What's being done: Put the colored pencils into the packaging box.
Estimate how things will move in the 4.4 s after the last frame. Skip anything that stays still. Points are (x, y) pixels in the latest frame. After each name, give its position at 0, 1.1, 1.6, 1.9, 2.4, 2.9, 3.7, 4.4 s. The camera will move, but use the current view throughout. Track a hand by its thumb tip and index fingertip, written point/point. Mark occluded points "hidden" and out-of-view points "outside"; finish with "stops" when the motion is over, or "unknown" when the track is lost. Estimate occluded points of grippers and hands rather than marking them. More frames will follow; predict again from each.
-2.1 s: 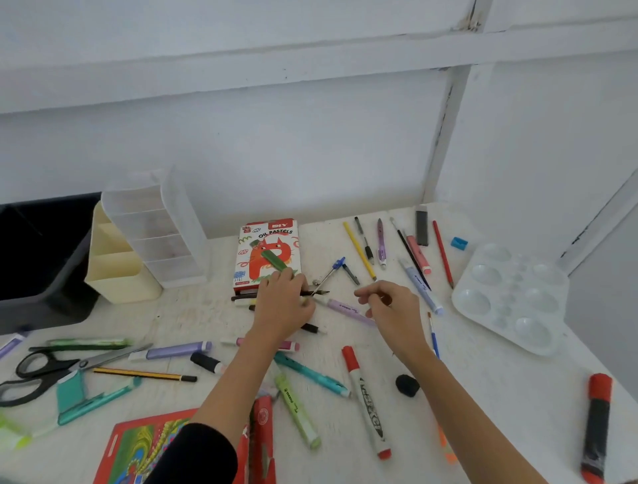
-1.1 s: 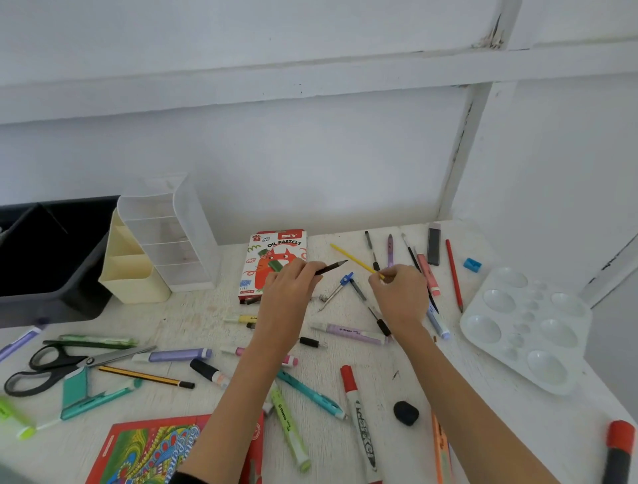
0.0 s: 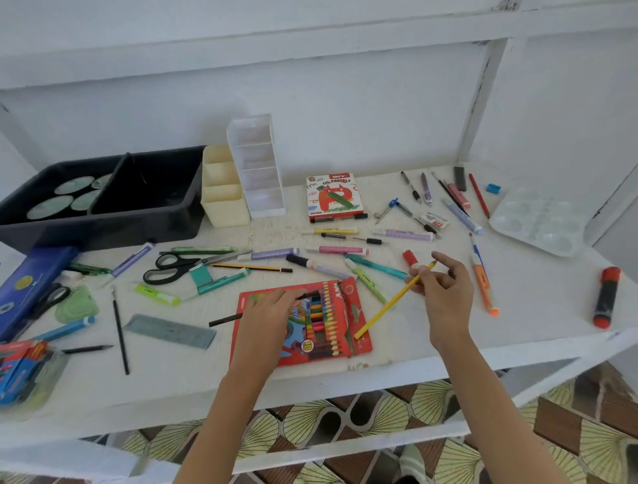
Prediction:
red colored pencil box: (301, 322) (293, 324) (294, 325) (284, 327) (295, 326) stops
dark brown colored pencil: (264, 309) (263, 329) (264, 329) (302, 332) (396, 322) (350, 336) hidden hidden
left hand: (290, 344)/(299, 298) (291, 325)/(292, 318) (292, 326)/(294, 318) (333, 326)/(339, 315) (308, 366)/(287, 309) (301, 365)/(285, 312) (300, 365)/(285, 312) (301, 336)/(289, 312)
right hand: (422, 264)/(432, 254) (347, 329)/(355, 326) (344, 335)/(351, 314) (349, 316)/(352, 301) (440, 307)/(455, 300) (368, 334)/(379, 333) (341, 354)/(345, 330) (353, 330)/(351, 312)

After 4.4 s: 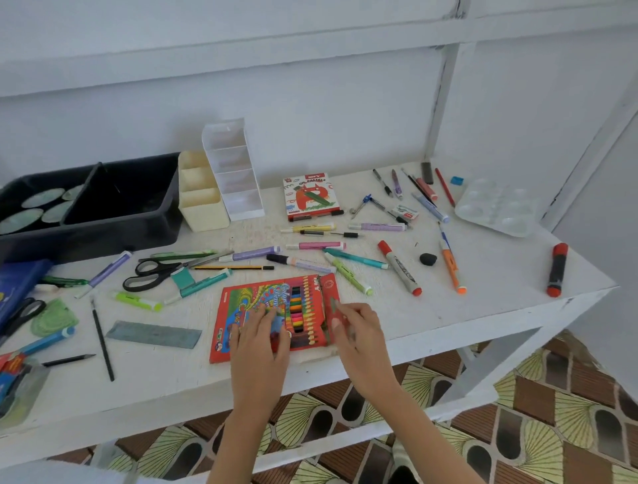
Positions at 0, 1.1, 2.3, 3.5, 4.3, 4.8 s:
red colored pencil box: (277, 316) (293, 310) stops
red colored pencil: (446, 188) (454, 175) (272, 216) hidden (168, 332) (286, 295)
blue-black colored pencil: (67, 360) (67, 360) (67, 360) (67, 360) (64, 346) (189, 299)
left hand: (286, 327)/(273, 306) (422, 199)/(418, 187) (251, 259)/(251, 247) (126, 325)/(144, 319) (79, 355)/(85, 322) (230, 302)/(234, 279)
right hand: (334, 316)/(331, 300) (455, 189)/(458, 194) (301, 200)/(300, 204) (211, 259)/(215, 257) (160, 271)/(165, 267) (306, 243)/(309, 237)

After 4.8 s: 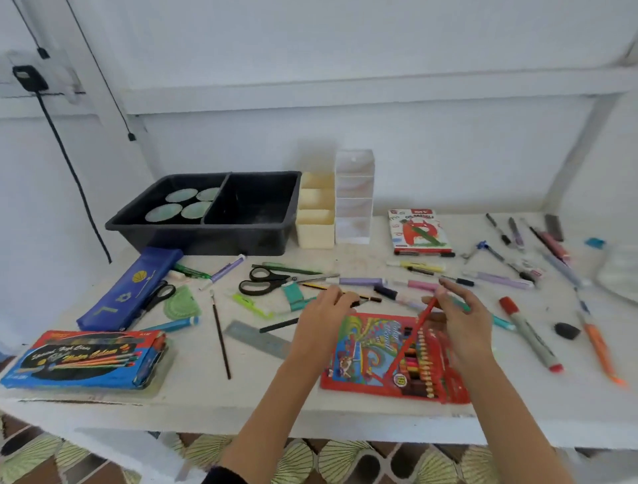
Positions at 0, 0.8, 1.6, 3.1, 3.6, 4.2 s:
red colored pencil: (412, 337) (488, 369) hidden hidden hidden hidden
blue-black colored pencil: (309, 317) (351, 362) (349, 366) (498, 378) hidden hidden
left hand: (345, 328)/(354, 307) (399, 357)/(400, 346) (397, 357)/(399, 342) (404, 368)/(381, 329) (412, 376)/(381, 329) (402, 362)/(388, 329)
right hand: (438, 287)/(438, 280) (547, 348)/(552, 348) (450, 388)/(437, 382) (536, 370)/(534, 370) (449, 374)/(445, 378) (435, 387)/(431, 356)

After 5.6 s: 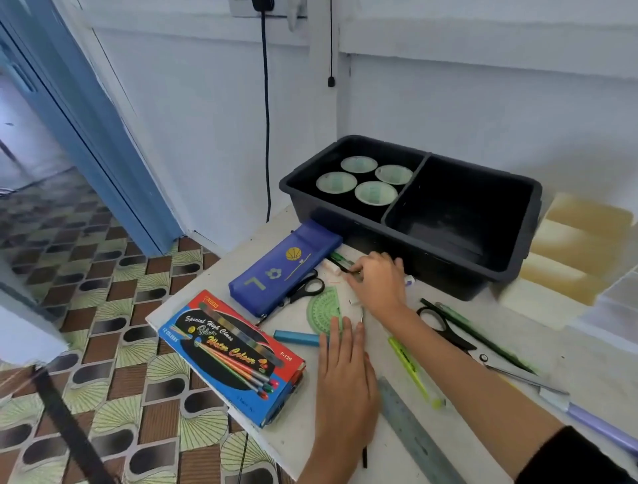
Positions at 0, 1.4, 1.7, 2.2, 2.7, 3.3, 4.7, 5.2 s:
very dark green colored pencil: (341, 265) outside outside outside hidden hidden hidden hidden
left hand: (365, 354)/(360, 326) outside outside outside outside outside outside outside
right hand: (346, 267)/(352, 264) outside outside outside outside outside outside outside

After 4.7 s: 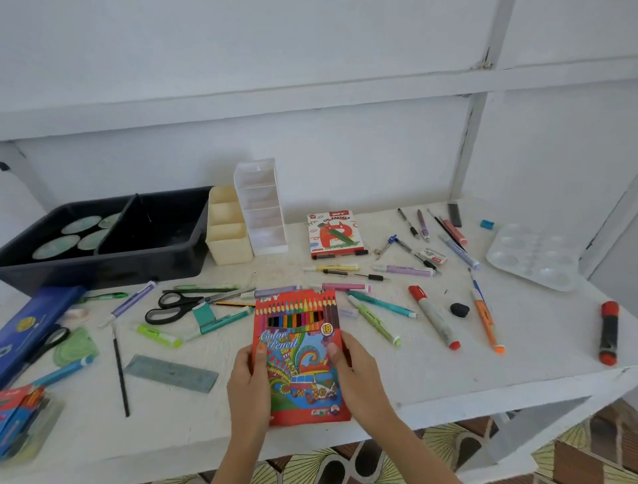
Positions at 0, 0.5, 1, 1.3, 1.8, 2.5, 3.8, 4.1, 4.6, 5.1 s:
red colored pencil box: (300, 357) (293, 379) (302, 384) (306, 384) (303, 370) (290, 361) (269, 358) (263, 358) (257, 360) (259, 361)
dark green colored pencil: (200, 290) (200, 290) (200, 290) (200, 290) (200, 290) (200, 290) (203, 284) (240, 265) (353, 333) (351, 346)
left hand: (261, 343)/(265, 347) (262, 380)/(259, 367) (284, 371)/(270, 360) (301, 354)/(292, 345) (290, 370)/(281, 368) (280, 368)/(273, 333) (236, 361)/(233, 343) (229, 358)/(228, 333) (289, 383)/(286, 372) (287, 371)/(281, 373)
right hand: (327, 341)/(321, 338) (320, 358)/(330, 363) (332, 352)/(346, 341) (313, 379)/(305, 346) (317, 378)/(312, 365) (299, 370)/(308, 367) (234, 284)/(237, 283) (268, 237)/(267, 239) (389, 290)/(391, 289) (397, 314)/(400, 316)

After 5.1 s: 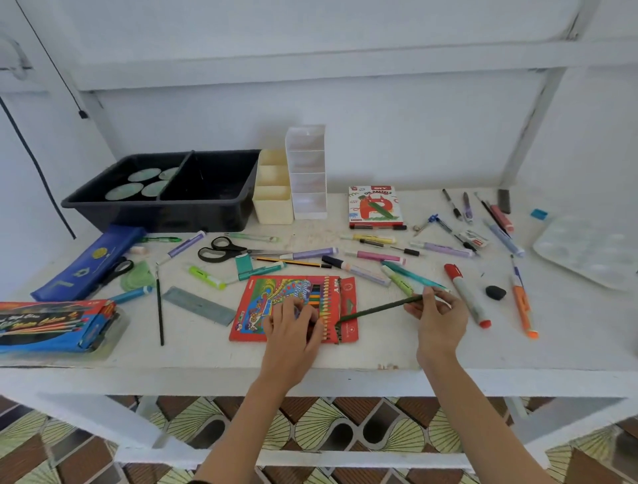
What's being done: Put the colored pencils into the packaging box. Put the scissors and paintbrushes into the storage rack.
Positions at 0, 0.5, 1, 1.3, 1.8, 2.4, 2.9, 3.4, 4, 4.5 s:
red colored pencil box: (295, 309) (294, 309) (290, 309) (289, 309) (295, 311) (292, 327) (252, 342) (245, 330) (239, 314) (239, 314)
dark green colored pencil: (382, 308) (354, 318) hidden hidden hidden hidden hidden hidden hidden hidden
large black-handled scissors: (242, 251) (242, 251) (242, 251) (242, 251) (242, 251) (242, 251) (242, 251) (242, 251) (240, 249) (195, 229)
left hand: (320, 321)/(313, 323) (315, 323)/(315, 318) (314, 321)/(313, 320) (315, 321)/(314, 321) (299, 318)/(288, 297) (259, 312)/(251, 303) (220, 333)/(217, 310) (189, 300)/(191, 285) (169, 263)/(173, 251) (125, 251)/(126, 248)
right hand: (431, 286)/(433, 289) (374, 310)/(384, 314) (341, 330)/(336, 317) (339, 331)/(335, 309) (327, 311)/(347, 319) (323, 294)/(330, 283) (276, 301)/(289, 282) (222, 286)/(215, 281) (213, 258)/(224, 233) (181, 229)/(179, 220)

